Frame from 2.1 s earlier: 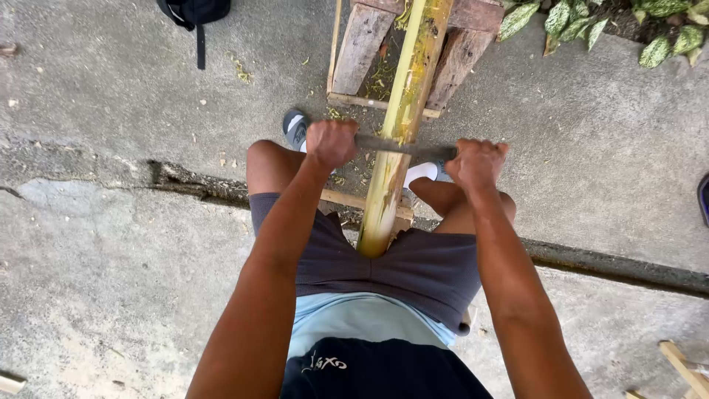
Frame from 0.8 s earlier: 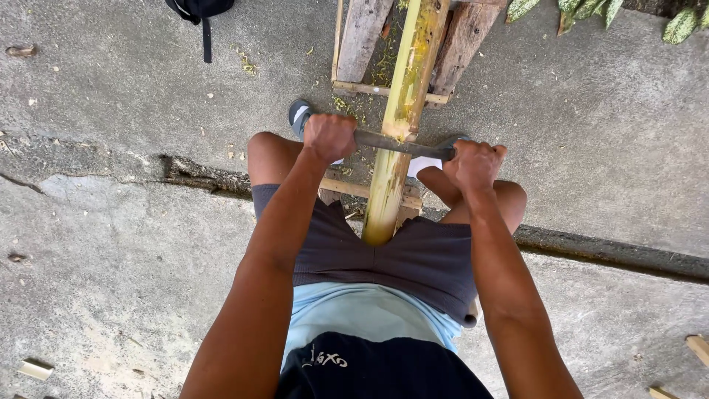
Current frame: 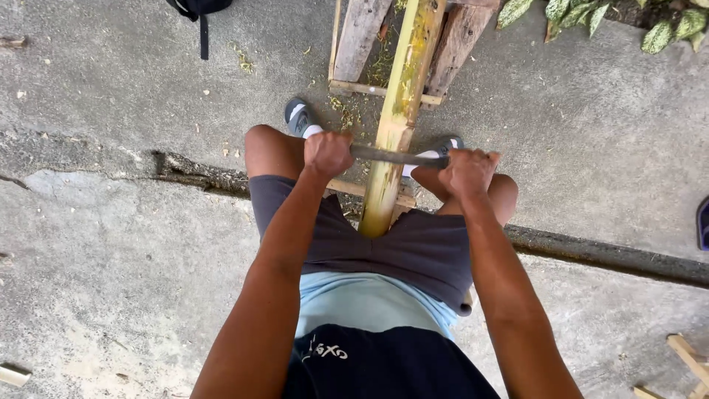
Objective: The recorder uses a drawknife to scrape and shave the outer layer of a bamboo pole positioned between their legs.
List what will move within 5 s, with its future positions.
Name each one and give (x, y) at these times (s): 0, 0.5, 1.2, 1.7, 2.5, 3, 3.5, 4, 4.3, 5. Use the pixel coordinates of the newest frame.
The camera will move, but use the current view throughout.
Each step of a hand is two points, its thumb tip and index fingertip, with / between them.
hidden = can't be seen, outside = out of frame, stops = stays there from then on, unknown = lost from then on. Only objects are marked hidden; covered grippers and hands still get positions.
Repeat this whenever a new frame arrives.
long dark machete-like drawknife: (401, 158) (393, 192) (402, 146) (404, 153) (411, 133) (406, 133) (403, 163) (408, 165) (413, 148) (406, 190)
left hand: (348, 148)/(345, 146) (344, 187)/(341, 180) (352, 140)/(349, 135) (348, 145)/(350, 140) (359, 126)/(354, 108) (377, 134)/(359, 121) (375, 160)/(358, 147) (383, 165)/(364, 155) (392, 147)/(374, 138) (383, 194)/(364, 187)
right hand: (454, 168)/(449, 163) (441, 199)/(440, 196) (456, 158)/(452, 155) (432, 164)/(442, 159) (428, 134)/(431, 134) (407, 142)/(426, 150) (404, 168)/(424, 176) (410, 171)/(425, 175) (415, 151)/(430, 158) (408, 192)/(421, 192)

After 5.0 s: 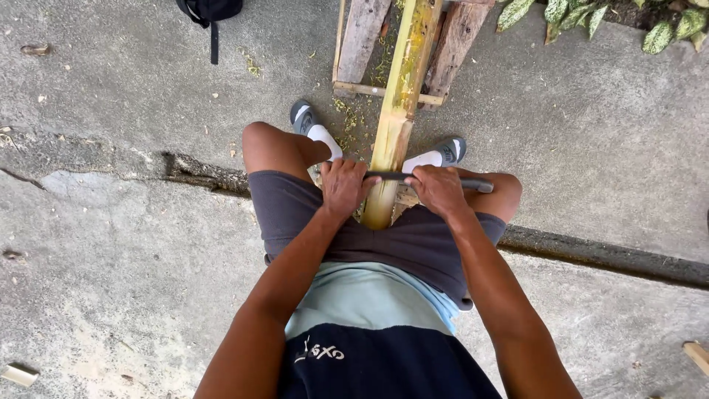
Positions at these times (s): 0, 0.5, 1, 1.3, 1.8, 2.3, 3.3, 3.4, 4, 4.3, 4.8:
long dark machete-like drawknife: (403, 176) (406, 137) (402, 185) (405, 147) (401, 160) (406, 132) (399, 140) (400, 146) (398, 148) (397, 178) (406, 127)
left hand: (380, 180)/(362, 174) (386, 136)/(368, 128) (380, 189)/(364, 184) (382, 149)/(363, 143) (381, 160)/(362, 150) (384, 130)/(367, 120) (376, 141)/(361, 132) (377, 146)/(360, 134) (377, 147)/(362, 136) (379, 176)/(364, 163) (383, 123)/(368, 108)
right hand: (405, 178)/(418, 179) (409, 143)/(424, 150) (406, 187)/(419, 186) (408, 152)/(424, 164) (405, 163)/(419, 169) (408, 136)/(423, 141) (401, 147)/(416, 152) (401, 143)/(415, 150) (401, 154)/(417, 159) (404, 181)/(420, 186) (408, 131)/(424, 139)

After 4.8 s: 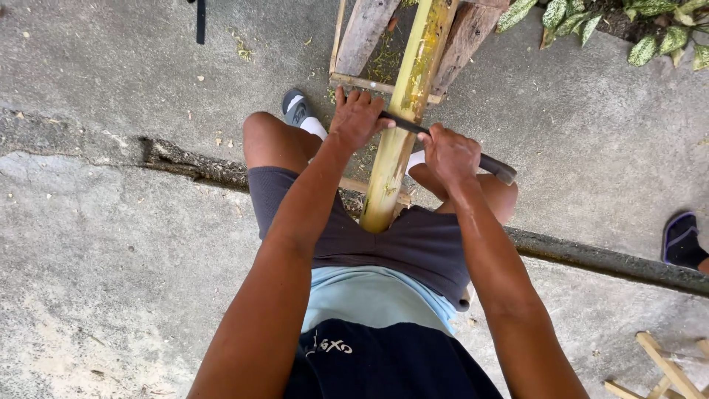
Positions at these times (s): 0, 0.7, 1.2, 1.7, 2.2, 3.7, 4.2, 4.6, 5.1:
long dark machete-like drawknife: (419, 130) (419, 150) (420, 163) (423, 137) (414, 196) (431, 140) (430, 130) (424, 146) (426, 144)
left hand: (395, 123)/(379, 105) (391, 149)/(371, 135) (396, 160)/(378, 146) (399, 132)/(381, 115) (391, 193)/(373, 178) outside (427, 121)/(435, 98) (383, 143)/(373, 135) (388, 134)/(378, 128)
right hand: (421, 134)/(436, 143) (421, 156)/(435, 164) (426, 171)/(439, 176) (427, 145)/(439, 150) (419, 204)/(430, 206) (440, 146)/(451, 153) (428, 149)/(441, 143) (430, 157)/(442, 162) (430, 151)/(444, 158)

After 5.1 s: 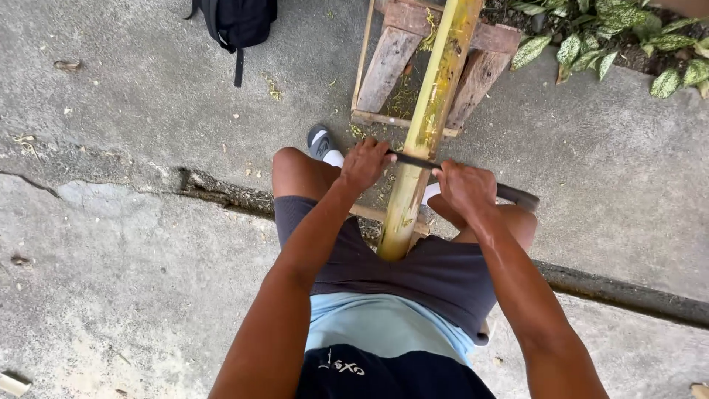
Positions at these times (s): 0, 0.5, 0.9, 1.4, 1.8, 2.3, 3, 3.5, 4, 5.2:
long dark machete-like drawknife: (432, 165) (425, 213) (438, 153) (420, 212) (429, 171) (421, 214) (421, 176) (431, 147) (422, 158) (422, 181)
left hand: (395, 157)/(386, 152) (389, 205)/(378, 199) (401, 143)/(389, 134) (382, 206)/(370, 200) (392, 161)/(382, 152) (382, 208)/(369, 205) (386, 168)/(374, 160) (409, 144)/(402, 134) (400, 151)/(385, 144) (400, 181)/(386, 175)
right hand: (435, 172)/(450, 178) (430, 220)/(443, 222) (440, 158)/(453, 164) (423, 214)/(436, 216) (431, 175)/(445, 181) (423, 222)/(435, 224) (423, 179)/(435, 185) (433, 161)/(443, 165) (421, 164)/(435, 172) (421, 185)/(435, 195)

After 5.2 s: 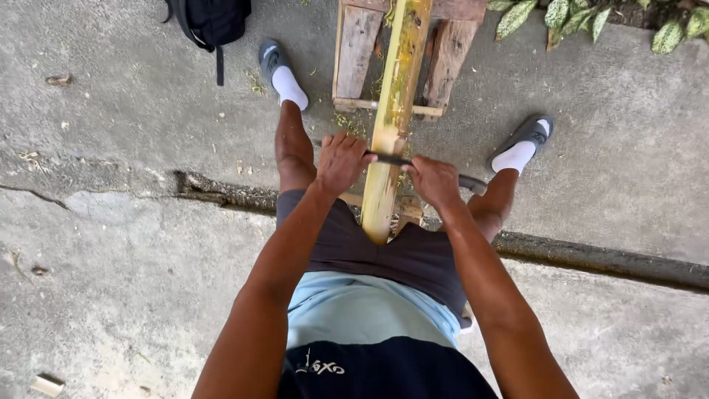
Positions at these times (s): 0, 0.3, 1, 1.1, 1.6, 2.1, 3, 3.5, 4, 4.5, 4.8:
long dark machete-like drawknife: (401, 162) (398, 209) (401, 151) (401, 158) (392, 204) (394, 168) (405, 146) (398, 202) (406, 168) (391, 216) (404, 163)
left hand: (376, 164)/(363, 159) (372, 207)/(359, 201) (381, 146)/(367, 138) (379, 158)/(366, 151) (367, 209)/(355, 202) (371, 166)/(358, 160) (381, 137)/(367, 129) (374, 202)/(360, 196) (380, 164)/(367, 155) (367, 213)/(357, 206) (379, 161)/(366, 154)
right hand: (401, 166)/(417, 176) (397, 215)/(411, 215) (405, 157)/(419, 166) (404, 163)/(419, 168) (397, 207)/(410, 211) (398, 174)/(413, 179) (409, 150)/(425, 159) (400, 207)/(414, 208) (405, 166)/(421, 171) (395, 223)/(407, 224) (407, 169)/(421, 175)

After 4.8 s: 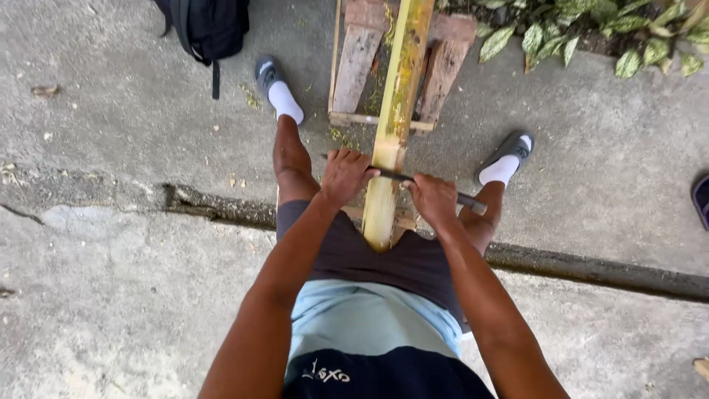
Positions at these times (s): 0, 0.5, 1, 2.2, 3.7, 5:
long dark machete-like drawknife: (402, 177) (400, 200) (406, 180) (399, 223) (405, 176) (408, 139)
left hand: (379, 174)/(366, 168) (378, 197)/(365, 191) (385, 175)/(368, 172) (375, 222)/(361, 215) (360, 169)/(356, 159) (352, 128)/(353, 126)
right hand: (404, 183)/(417, 189) (403, 205)/(417, 212) (407, 185)/(420, 195) (402, 228)/(409, 227) (435, 185)/(439, 183) (440, 148)/(447, 148)

